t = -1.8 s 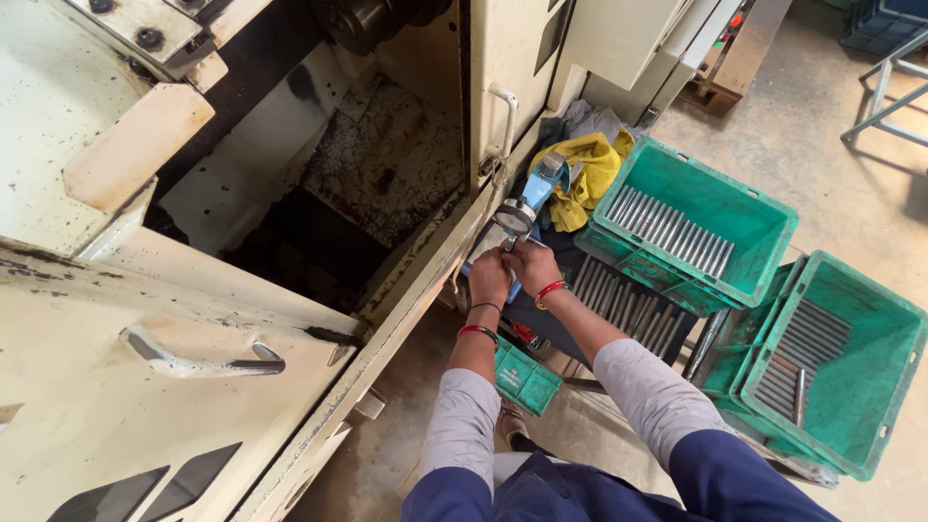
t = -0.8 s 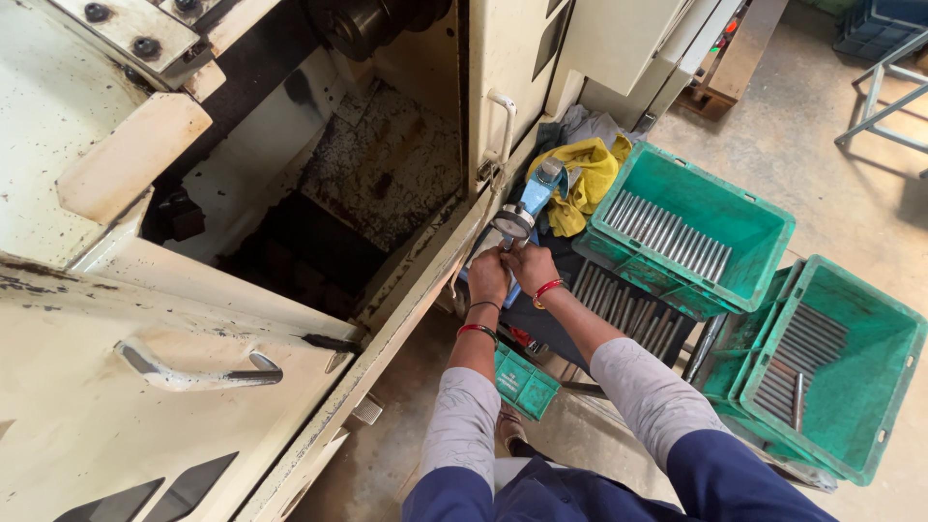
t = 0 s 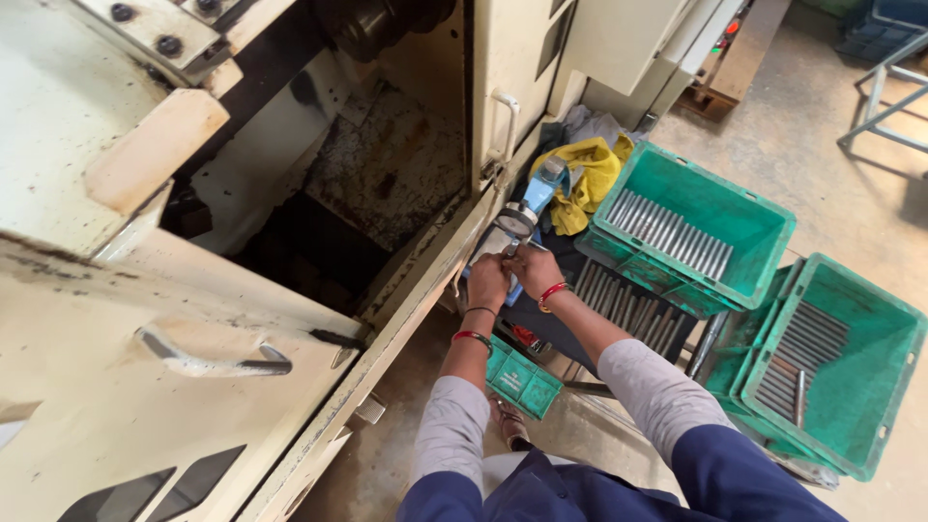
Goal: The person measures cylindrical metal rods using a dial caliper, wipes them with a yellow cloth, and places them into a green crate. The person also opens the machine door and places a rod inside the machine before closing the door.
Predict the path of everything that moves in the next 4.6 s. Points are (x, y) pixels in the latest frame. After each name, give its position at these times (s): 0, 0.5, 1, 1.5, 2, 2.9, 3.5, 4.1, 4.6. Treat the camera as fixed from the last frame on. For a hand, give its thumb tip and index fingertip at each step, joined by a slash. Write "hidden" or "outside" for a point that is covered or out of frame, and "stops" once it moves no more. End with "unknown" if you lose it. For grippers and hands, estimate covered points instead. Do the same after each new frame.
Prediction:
steel rod: (510, 252) (505, 256) (503, 255) (506, 252) (506, 249) (502, 264) (503, 298) (510, 271) (507, 269)
left hand: (510, 257)/(507, 253) (507, 265)/(501, 262) (508, 259)/(504, 259) (508, 256)/(502, 260) (507, 252)/(501, 257) (509, 267)/(503, 269) (492, 285)/(500, 273) (514, 271)/(510, 257) (507, 272)/(506, 260)
right hand: (504, 260)/(507, 254) (497, 265)/(503, 261) (494, 263)/(502, 263) (499, 258)/(502, 252) (497, 254)/(506, 250) (493, 272)/(499, 270) (496, 312)/(490, 312) (504, 277)/(504, 269) (506, 275)/(504, 270)

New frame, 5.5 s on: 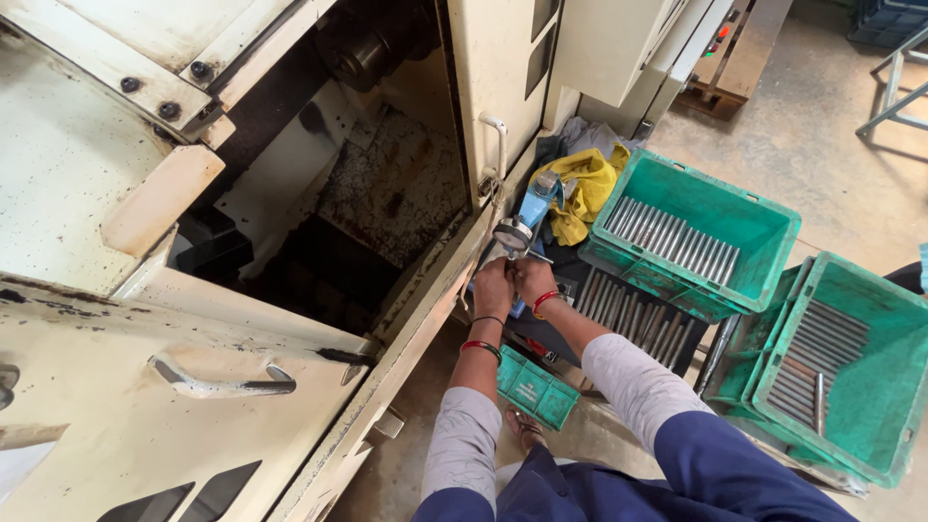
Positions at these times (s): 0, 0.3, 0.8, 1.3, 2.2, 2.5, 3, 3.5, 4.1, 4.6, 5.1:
steel rod: (512, 260) (511, 259) (512, 258) (511, 262) (499, 337) (503, 370) (521, 494) outside (580, 517) (550, 507) (603, 405)
left hand: (510, 265)/(507, 254) (510, 262)/(508, 253) (508, 259)/(509, 252) (509, 263)/(508, 258) (495, 344)/(495, 338) (477, 390)/(470, 374) (503, 507)/(501, 500) outside (544, 442)/(542, 425) (506, 477)/(501, 479) (512, 445)/(500, 420)
right hand: (508, 268)/(503, 259) (508, 265)/(504, 259) (507, 262)/(505, 257) (508, 267)/(501, 261) (540, 339)/(531, 333) (547, 366)/(539, 351) (552, 478)/(546, 475) (558, 516)/(559, 513) (587, 514)/(582, 507) (557, 507)/(558, 510) (583, 409)/(610, 389)

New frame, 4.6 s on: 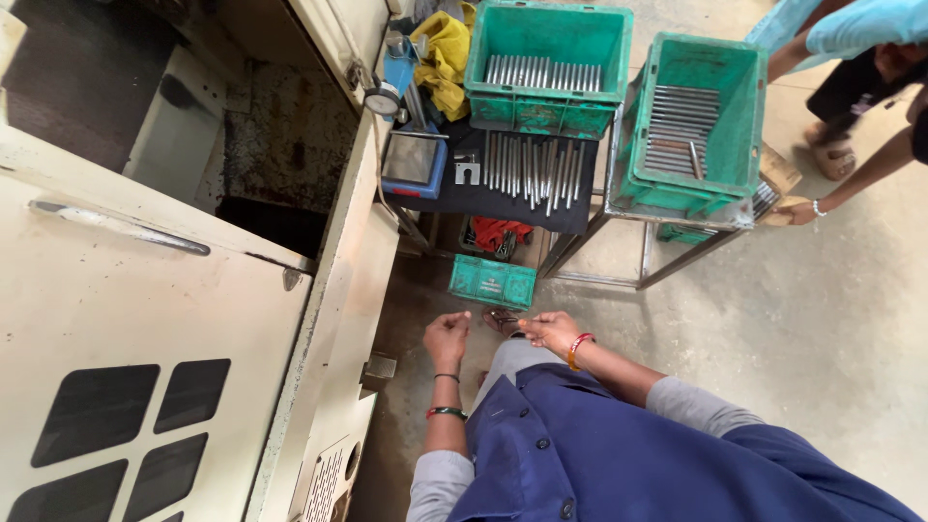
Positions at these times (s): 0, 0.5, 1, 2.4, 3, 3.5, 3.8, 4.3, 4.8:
steel rod: (513, 323) (528, 228) (555, 180) hidden hidden hidden hidden hidden hidden
steel rod: hidden hidden hidden (190, 105) (236, 181) (193, 308) (88, 378) outside outside
steel rod: hidden hidden hidden hidden hidden hidden outside outside (49, 363)
cream sliding machine door with windows: (113, 302) (113, 302) (113, 302) (113, 302) (41, 310) outside outside outside outside
left hand: (466, 309)/(465, 315) (462, 282)/(447, 270) (441, 252)/(443, 266) (247, 181)/(204, 186) (229, 169)/(238, 188) (159, 329)/(162, 326) (90, 508)/(85, 503) outside outside
right hand: (518, 319)/(522, 325) (512, 235)/(531, 215) (537, 159)/(552, 152) (249, 241)/(208, 213) (281, 223)/(250, 201) (253, 270)/(261, 282) (152, 331)/(169, 296) outside/(20, 383) (16, 339)/(33, 304)

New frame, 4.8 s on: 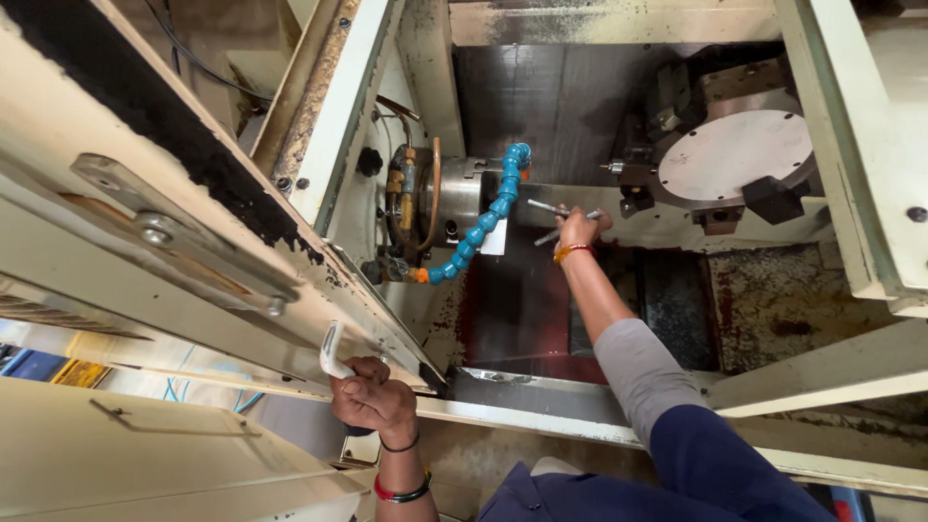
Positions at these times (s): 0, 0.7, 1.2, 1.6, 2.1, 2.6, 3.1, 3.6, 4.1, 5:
steel rod: (552, 209) (530, 208) (524, 207) (524, 204) (541, 231) (541, 231) (541, 231) hidden hidden hidden
steel rod: (558, 232) (512, 252) (510, 266) (510, 268) (523, 303) hidden hidden hidden outside outside
cream sliding machine door with windows: (232, 326) (217, 320) (217, 326) (223, 328) (244, 311) (332, 298) (422, 328) (517, 360) (750, 439) (863, 466)
left hand: (347, 386)/(372, 378) (341, 380)/(362, 375) (341, 388)/(362, 383) (339, 390)/(364, 384) (342, 369)/(366, 360) (370, 321)/(382, 303) (494, 333)/(500, 321) (657, 388)/(633, 352) (823, 448)/(790, 430) outside/(817, 440)
right hand: (572, 201)/(601, 199) (522, 192)/(551, 188) (518, 209)/(542, 187) (512, 216)/(540, 192) (506, 253)/(509, 223) outside/(398, 515) outside outside/(503, 497) outside outside

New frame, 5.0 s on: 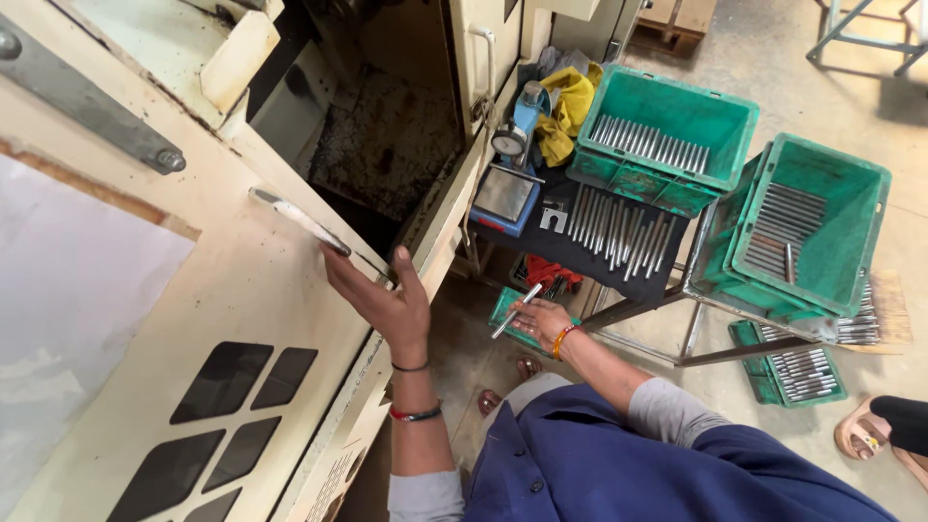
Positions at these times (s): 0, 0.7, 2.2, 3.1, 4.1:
steel rod: (516, 310) (488, 292) (463, 283) (458, 308) (512, 275)
U-shaped metal snap gauge: (554, 218) (554, 218) (496, 257) (492, 269) (516, 279)
left hand: (403, 251)/(327, 246) (502, 307)/(497, 306) (494, 270)/(482, 283) (489, 287)/(474, 302) (508, 301)/(497, 282)
right hand: (517, 301)/(517, 300) (539, 240)/(549, 224) (495, 256)/(491, 253) (498, 261)/(500, 272) (500, 260)/(514, 283)

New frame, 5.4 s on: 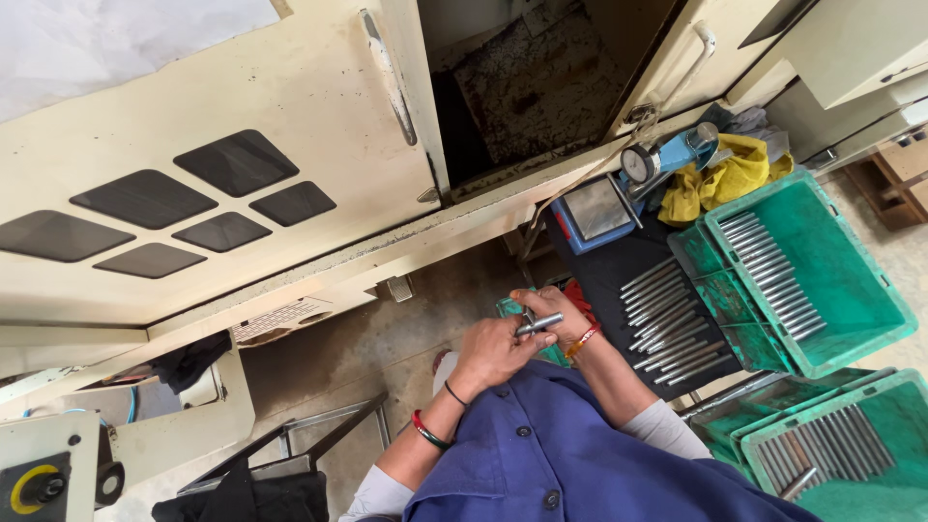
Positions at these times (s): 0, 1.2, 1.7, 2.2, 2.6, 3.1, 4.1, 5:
steel rod: (536, 325) (443, 288) (496, 283) (513, 291) (518, 291) (516, 304) (518, 303) (526, 305)
U-shaped metal snap gauge: (529, 315) (489, 278) (523, 294) (514, 300) (517, 301) (511, 296) (516, 310) (525, 294)
left hand: (552, 338)/(518, 346) (479, 292)/(469, 294) (488, 301)/(488, 283) (491, 304)/(497, 283) (502, 304)/(501, 283) (503, 309)/(496, 301) (508, 313)/(510, 309) (504, 316)/(502, 313)
right hand: (515, 305)/(516, 306) (533, 275)/(522, 271) (529, 264)/(515, 288) (527, 280)/(510, 287) (524, 277)/(508, 289) (521, 285)/(511, 301) (527, 286)/(514, 301) (516, 282)/(519, 292)

